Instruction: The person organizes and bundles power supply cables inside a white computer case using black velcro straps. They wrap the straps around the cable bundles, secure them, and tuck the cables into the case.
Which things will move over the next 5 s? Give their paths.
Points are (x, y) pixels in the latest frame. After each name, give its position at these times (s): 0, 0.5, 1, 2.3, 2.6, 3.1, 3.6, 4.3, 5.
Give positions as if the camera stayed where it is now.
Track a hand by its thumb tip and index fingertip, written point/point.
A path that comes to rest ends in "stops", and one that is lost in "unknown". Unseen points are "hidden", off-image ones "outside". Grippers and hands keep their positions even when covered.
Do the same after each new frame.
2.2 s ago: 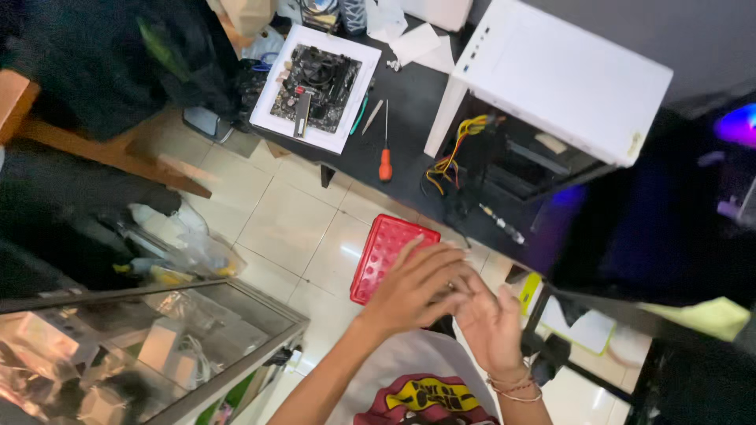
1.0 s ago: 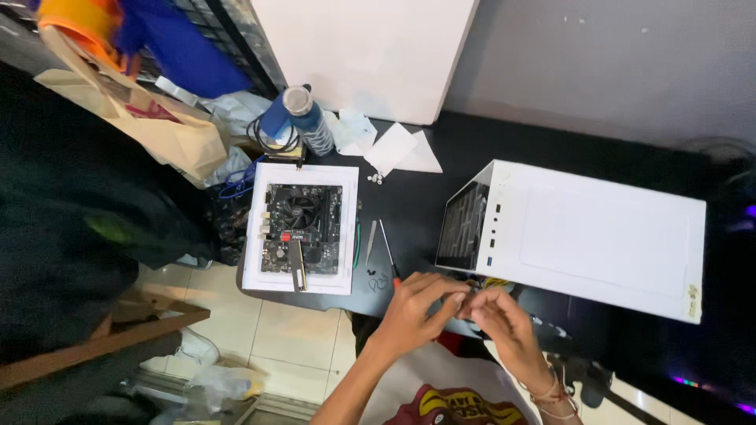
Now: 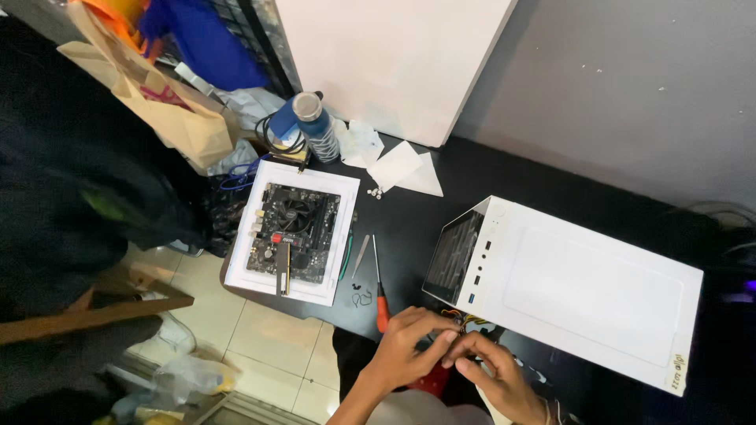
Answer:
bundle of black and multicolored power cables: (470, 321) (470, 321) (482, 324) (498, 329) (501, 326) (498, 329) (497, 326) (498, 333) (493, 326)
left hand: (453, 332)/(457, 330) (468, 334)/(466, 329) (464, 358)/(460, 330) (499, 327)/(484, 324) (499, 327)/(485, 323) (494, 332)/(486, 330) stops
right hand: (458, 357)/(450, 360) (486, 355)/(485, 348) (481, 347)/(501, 335) (511, 333)/(511, 326) (517, 334)/(514, 337) (515, 329)/(510, 324) (511, 324)/(505, 321) (514, 334)/(515, 339) (510, 320)/(509, 315)

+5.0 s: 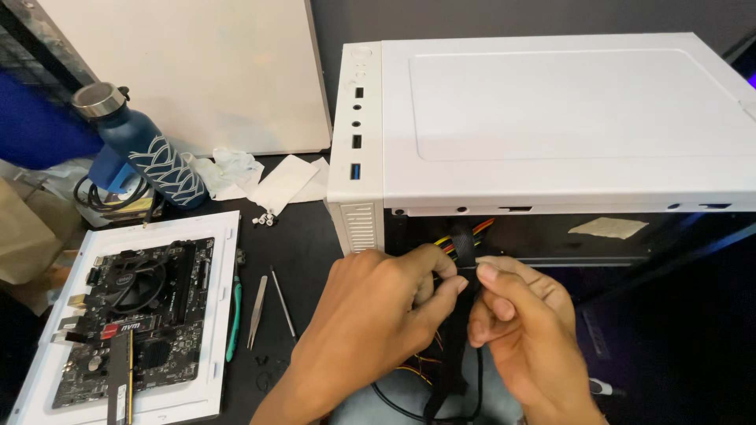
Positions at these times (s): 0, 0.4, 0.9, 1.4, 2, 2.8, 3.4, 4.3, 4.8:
bundle of black and multicolored power cables: (461, 289) (463, 276) (464, 278) (461, 285) (459, 276) (464, 261) (460, 261) (457, 256) (463, 251)
left hand: (455, 283)/(441, 284) (458, 284)/(445, 290) (465, 285)/(448, 283) (440, 283)/(425, 295) (443, 299)/(426, 302) (448, 307)/(433, 310) (453, 298)/(431, 299) (452, 300)/(447, 290) (445, 287)/(447, 281)
right hand: (484, 272)/(479, 266) (488, 274)/(484, 268) (489, 288)/(484, 275) (486, 276)/(489, 260) (482, 275)/(478, 266) (502, 274)/(508, 253) (488, 280)/(480, 264) (484, 265)/(481, 266) (460, 281)/(481, 269)

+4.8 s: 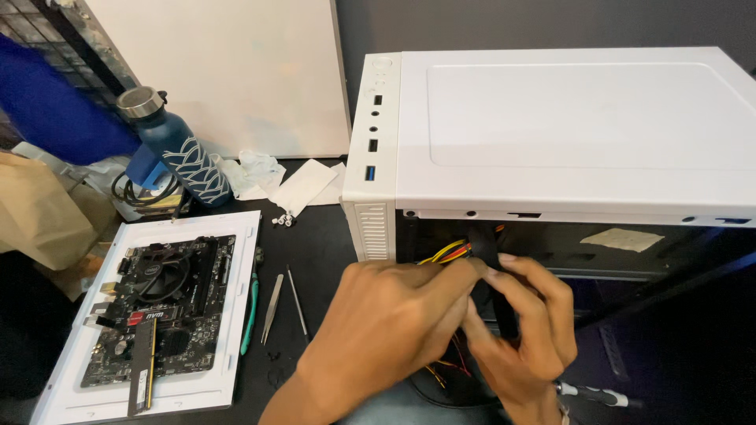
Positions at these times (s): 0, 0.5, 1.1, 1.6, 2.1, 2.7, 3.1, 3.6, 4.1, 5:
bundle of black and multicolored power cables: (475, 254) (475, 257) (465, 262) (471, 258) (470, 279) (466, 282) (465, 270) stops
thin black twist tie: hidden hidden (476, 297) (471, 298) (475, 297) (476, 299) (478, 303) (488, 328) (451, 374) (284, 395)
left hand: (455, 287)/(457, 281) (465, 264)/(455, 294) (451, 293)/(469, 284) (447, 278)/(463, 277) (437, 273)/(459, 264) (444, 245)/(471, 235) (457, 282)/(461, 223) (469, 309)/(465, 268) (443, 419)/(429, 402) (274, 413)/(270, 411)
right hand: (471, 284)/(492, 272) (503, 273)/(508, 279) (483, 292)/(478, 296) (477, 293)/(470, 301) (481, 297)/(479, 305) (490, 299)/(480, 313) (491, 313)/(487, 318) (512, 372)/(505, 378) (500, 366)/(509, 369) (294, 380)/(298, 374)

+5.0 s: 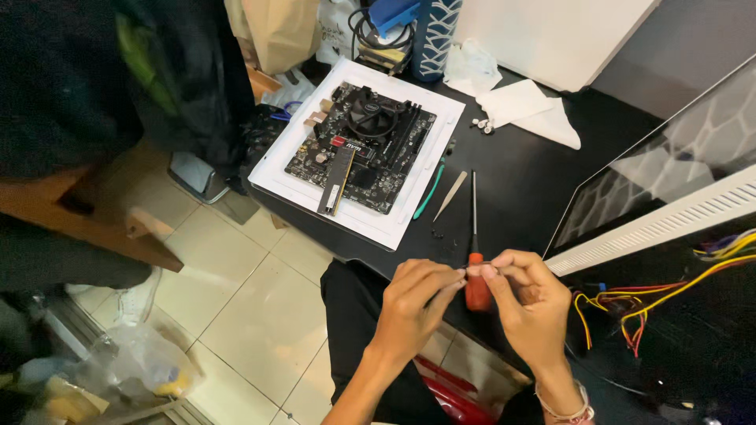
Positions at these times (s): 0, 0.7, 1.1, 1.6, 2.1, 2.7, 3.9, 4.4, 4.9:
thin black twist tie: (467, 275) (448, 244) (450, 257) stops
left hand: (462, 283)/(462, 280) (426, 250)/(437, 242) (431, 254)/(435, 245) (581, 310)/(591, 305) outside outside outside outside outside
right hand: (487, 268)/(492, 266) (450, 270)/(454, 253) (462, 259)/(459, 251) (609, 318)/(622, 310) outside outside outside outside outside

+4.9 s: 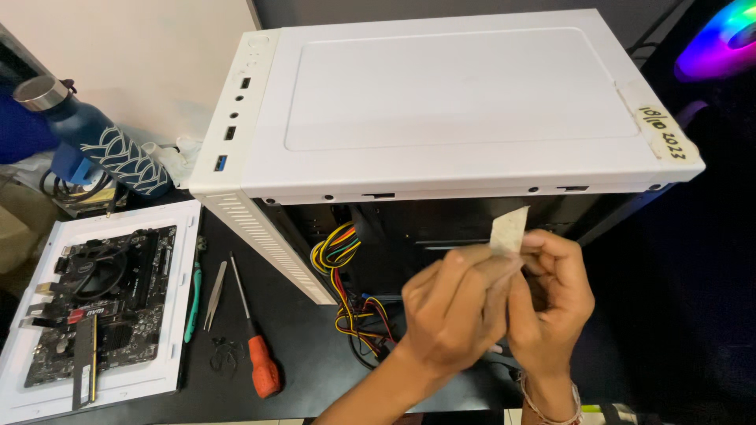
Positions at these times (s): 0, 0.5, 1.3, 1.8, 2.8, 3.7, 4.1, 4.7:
piece of beige masking tape: (508, 231) (494, 295) (455, 329) (436, 340) (448, 335) (437, 332) (432, 336) (432, 351)
left hand: (501, 270)/(509, 262) (466, 310)/(460, 306) (436, 344)/(429, 314) (429, 351)/(417, 288) (421, 337)/(428, 326) (418, 333)/(421, 332) (422, 337)/(424, 324) (427, 350)/(423, 346)
right hand: (513, 261)/(523, 243) (510, 310)/(524, 311) (455, 342)/(463, 340) (444, 352)/(443, 352) (455, 344)/(460, 341) (446, 343)/(446, 341) (442, 345)/(443, 345) (433, 364)/(434, 364)

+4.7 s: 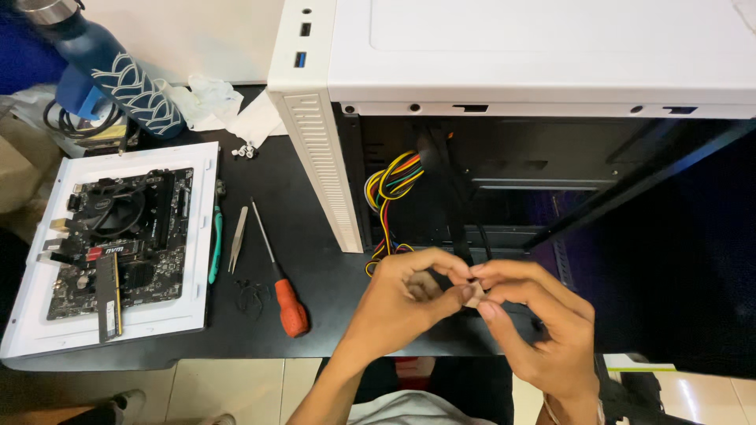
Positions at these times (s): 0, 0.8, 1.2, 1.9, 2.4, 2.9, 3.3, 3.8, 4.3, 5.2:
piece of beige masking tape: (475, 293) (485, 296) (478, 307) (398, 301) (336, 303) (246, 314) (143, 344) (120, 311) (120, 315) (172, 301)
left hand: (474, 290)/(470, 285) (478, 317)/(470, 288) (472, 321)/(463, 286) (401, 295)/(388, 282) (344, 301)/(352, 297) (254, 313)/(269, 315) (187, 339)/(194, 333) (154, 334)/(151, 330) (150, 324)/(160, 317) (410, 293)/(385, 250)
right hand: (485, 301)/(484, 302) (481, 296)/(495, 304) (483, 314)/(485, 304) (421, 305)/(423, 303) (376, 299)/(379, 266) (311, 313)/(309, 287) (193, 332)/(185, 327) (179, 307)/(156, 306) (164, 309)/(177, 318) (435, 305)/(431, 312)

